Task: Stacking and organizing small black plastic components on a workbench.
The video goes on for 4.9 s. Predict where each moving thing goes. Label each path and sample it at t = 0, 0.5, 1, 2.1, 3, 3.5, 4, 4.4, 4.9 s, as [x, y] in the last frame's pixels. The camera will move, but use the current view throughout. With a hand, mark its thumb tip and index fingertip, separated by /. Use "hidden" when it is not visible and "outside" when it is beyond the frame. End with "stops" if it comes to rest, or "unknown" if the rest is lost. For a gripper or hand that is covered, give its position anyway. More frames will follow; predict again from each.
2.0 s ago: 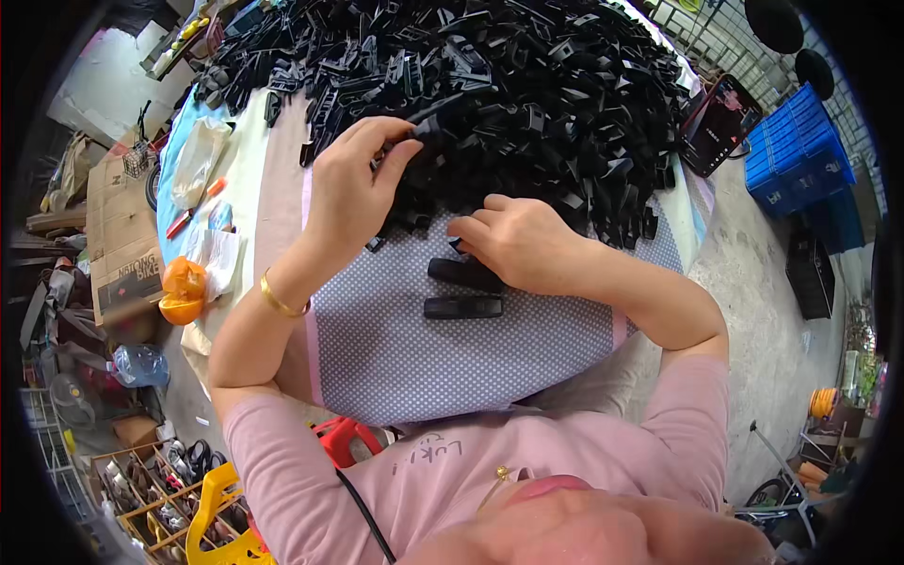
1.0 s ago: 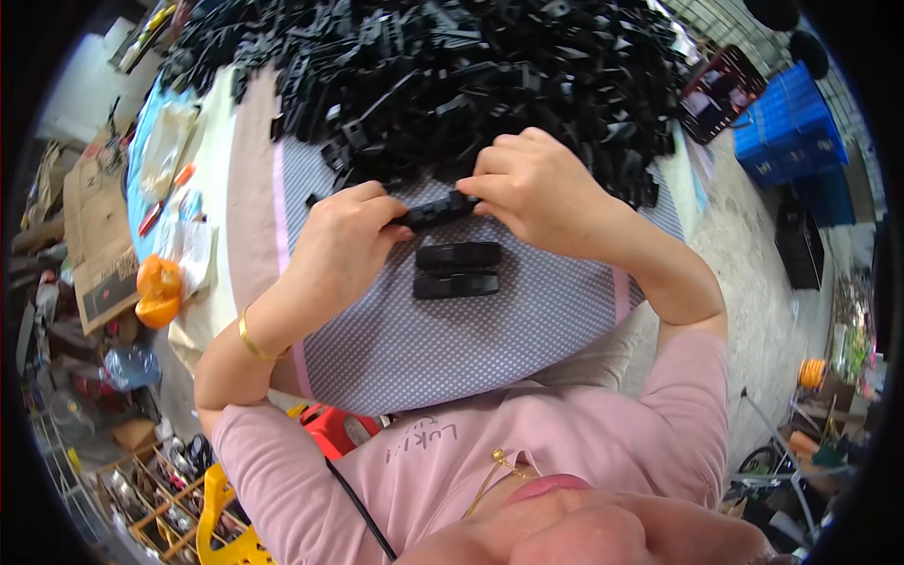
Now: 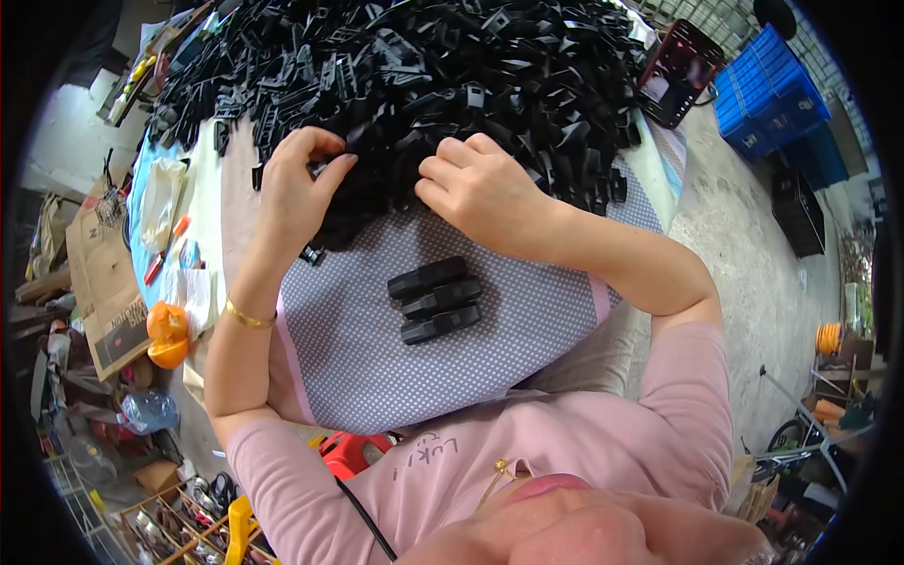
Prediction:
black plastic clip: hidden [410, 248] [387, 255] [398, 262] [415, 297] stops
black plastic clip: hidden hidden hidden hidden [279, 172] [396, 258] [414, 263] [404, 274] [398, 240]
small black plastic lever: hidden hidden [433, 238] [421, 255] hidden hidden hidden hidden hidden
left hand: [351, 161]/[339, 148] [397, 276]/[390, 260] [393, 276]/[396, 237] [405, 273]/[391, 256] [296, 166]/[285, 158] [404, 259]/[401, 240] [411, 275]/[416, 260] [405, 273]/[393, 254] [412, 261]/[426, 216]
right hand: [449, 201]/[434, 189] [425, 189]/[422, 168] [449, 244]/[429, 224] [439, 258]/[427, 239] [445, 227]/[418, 205] [458, 237]/[442, 215] [445, 258]/[428, 236] [454, 262]/[436, 241] [461, 228]/[445, 207]

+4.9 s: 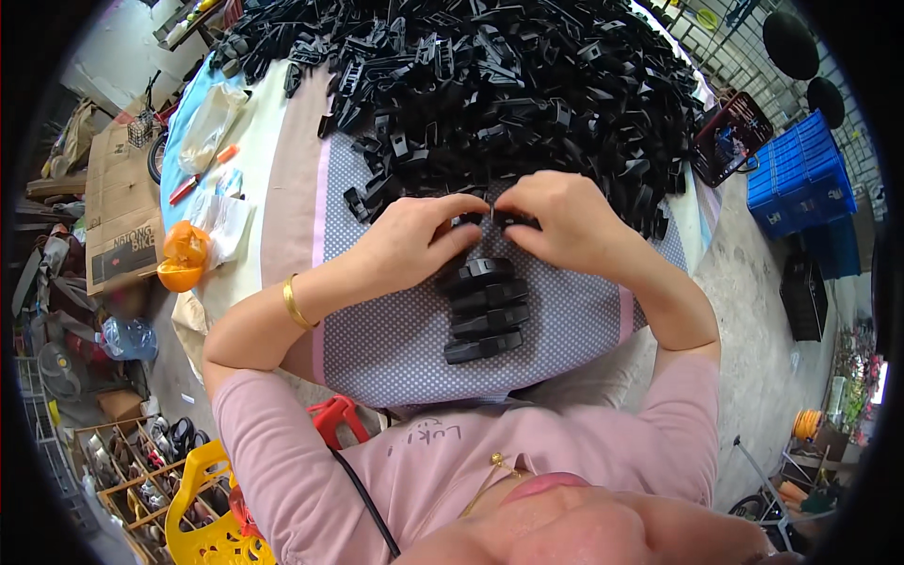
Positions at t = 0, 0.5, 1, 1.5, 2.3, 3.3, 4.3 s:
black plastic clip: [466, 220] [470, 232] [474, 240] [480, 274] stops
black plastic clip: hidden hidden hidden [345, 113] [458, 235] [463, 229] [494, 264]
left hand: [460, 248]/[482, 209] [456, 245]/[454, 219] [466, 250]/[458, 232] [361, 119]/[347, 104] [471, 248]/[474, 227] [454, 239]/[454, 221] [414, 121]/[424, 88]
right hand: [514, 227]/[505, 204] [504, 238]/[496, 214] [496, 249]/[486, 226] [545, 258]/[541, 224] [484, 234]/[486, 194] [522, 230]/[514, 212] [531, 241]/[523, 217]

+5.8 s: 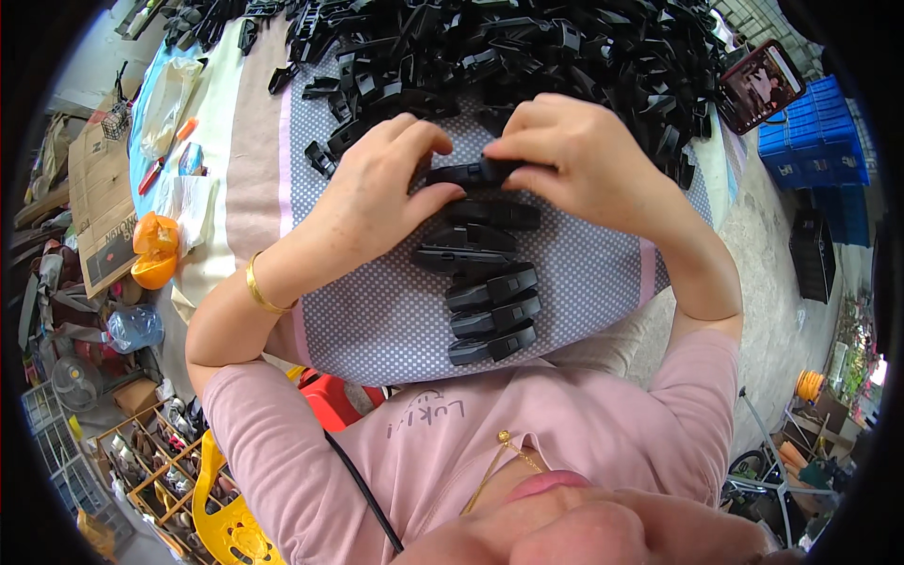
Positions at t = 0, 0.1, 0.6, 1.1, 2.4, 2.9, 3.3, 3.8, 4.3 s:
black plastic clip: [455, 175] [454, 175] [448, 183] [460, 190] [524, 235] stops
black plastic clip: hidden hidden hidden hidden [437, 156] [449, 172] [459, 185] [483, 239] [483, 239]
black plastic clip: hidden hidden hidden hidden hidden hidden hidden [369, 52] [344, 40]
small black plastic lever: hidden hidden hidden hidden hidden hidden hidden [538, 171] [491, 173]
left hand: [446, 185]/[445, 160] [440, 185]/[436, 163] [423, 195]/[415, 180] [441, 203]/[434, 183] [414, 176]/[412, 150] [430, 187]/[425, 171] [443, 194]/[443, 174] [368, 67]/[369, 35] [355, 59]/[344, 28]
right hand: [518, 173]/[499, 144] [522, 181]/[505, 155] [506, 192]/[489, 164] [493, 192]/[480, 167] [516, 207]/[488, 181] [509, 178]/[499, 150] [495, 200]/[485, 165] [556, 173]/[536, 146] [486, 191]/[458, 161]

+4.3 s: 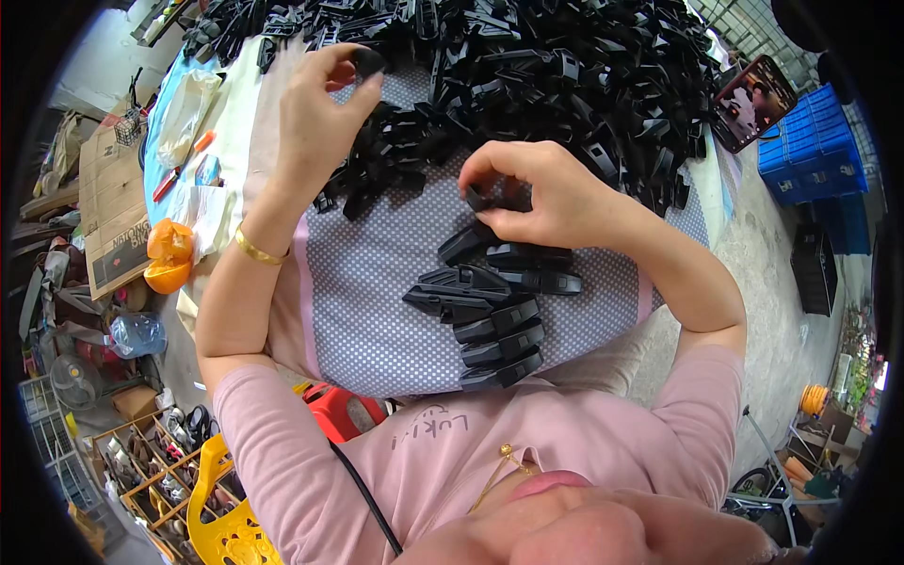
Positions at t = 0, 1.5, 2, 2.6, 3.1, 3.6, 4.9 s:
black plastic clip: [364, 64] [470, 195] [505, 235] stops
black plastic clip: hidden hidden [466, 92] [480, 205] [452, 203] [470, 203] [521, 250]
left hand: [375, 83]/[364, 53] [465, 209]/[458, 183] [472, 105]/[464, 86] [466, 208]/[467, 184] [448, 219]/[439, 198] [459, 218]/[444, 202] [401, 89]/[394, 58]
right hand: [494, 211]/[469, 182] [507, 207]/[507, 185] [495, 178]/[490, 146] [521, 123]/[515, 96] [506, 197]/[497, 170] [499, 208]/[499, 192] [499, 180]/[482, 160]

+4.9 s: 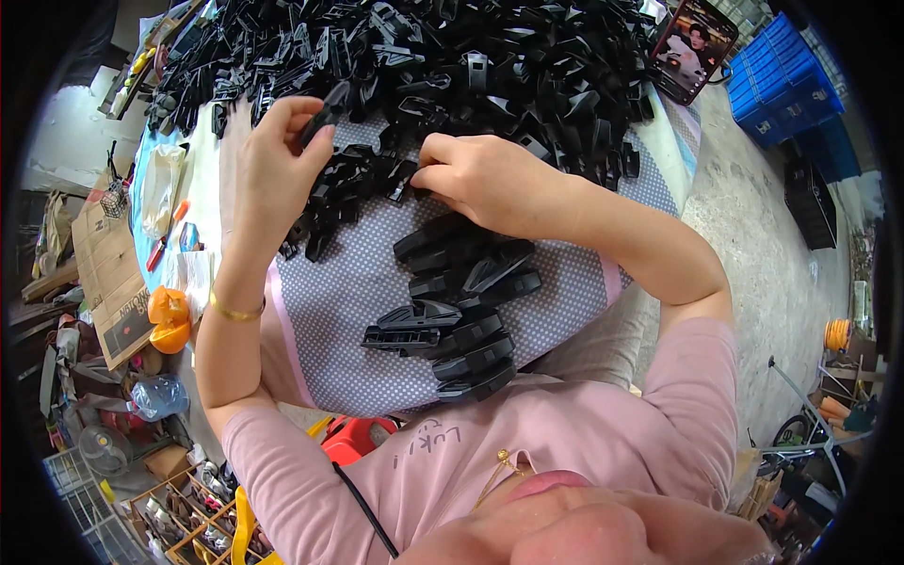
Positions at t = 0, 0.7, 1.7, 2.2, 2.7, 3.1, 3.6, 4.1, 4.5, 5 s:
black plastic clip: [323, 114] [392, 208] [433, 226] [455, 235] stops
black plastic clip: hidden hidden hidden hidden [343, 126] [386, 225] [384, 223] [385, 224] [398, 228] [439, 224]
small black plastic lever: hidden hidden hidden hidden [411, 181] [448, 169] [428, 205] [420, 204] hidden hidden
left hand: [331, 133]/[320, 104] [393, 222]/[395, 197] [429, 238]/[421, 224] [382, 109]/[409, 50] [359, 122]/[347, 97] [389, 233]/[387, 198] [374, 244]/[362, 229] [378, 241]/[367, 227] [392, 243]/[380, 228] [419, 251]/[417, 225]
right hand: [439, 195]/[419, 180] [449, 187]/[429, 164] [439, 155]/[443, 128] [431, 132]/[403, 89] [432, 192]/[398, 158] [442, 187]/[413, 158] [444, 214]/[419, 195] [442, 211]/[423, 189] [433, 226]/[421, 205] [435, 132]/[423, 111]

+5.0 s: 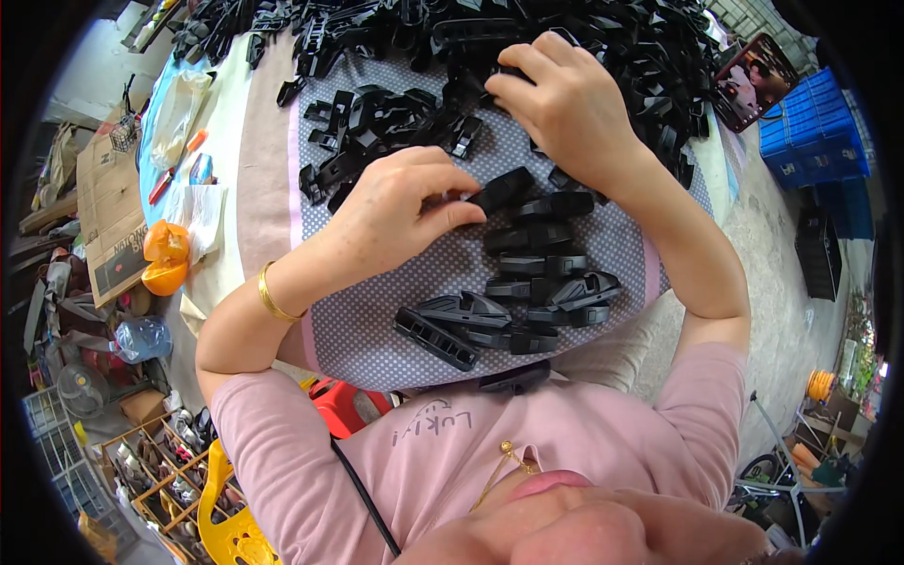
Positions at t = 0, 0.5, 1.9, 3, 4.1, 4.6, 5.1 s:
black plastic clip: hidden [435, 186] [451, 176] [459, 176] [509, 249] stops
black plastic clip: hidden hidden hidden hidden [452, 197] [452, 170] [422, 201]
small black plastic lever: hidden hidden hidden hidden [514, 132] [493, 161] [502, 185]
left hand: [467, 218]/[469, 190] [437, 193]/[433, 160] [443, 195]/[425, 176] [451, 192]/[437, 174] [421, 210]/[422, 198] [445, 213]/[447, 197] [398, 194]/[432, 169]
right hand: [505, 98]/[500, 74] [470, 135]/[454, 110] [507, 170]/[500, 147] [491, 176]/[484, 155] [505, 145]/[480, 112] [507, 174]/[480, 146] [522, 197]/[494, 168]

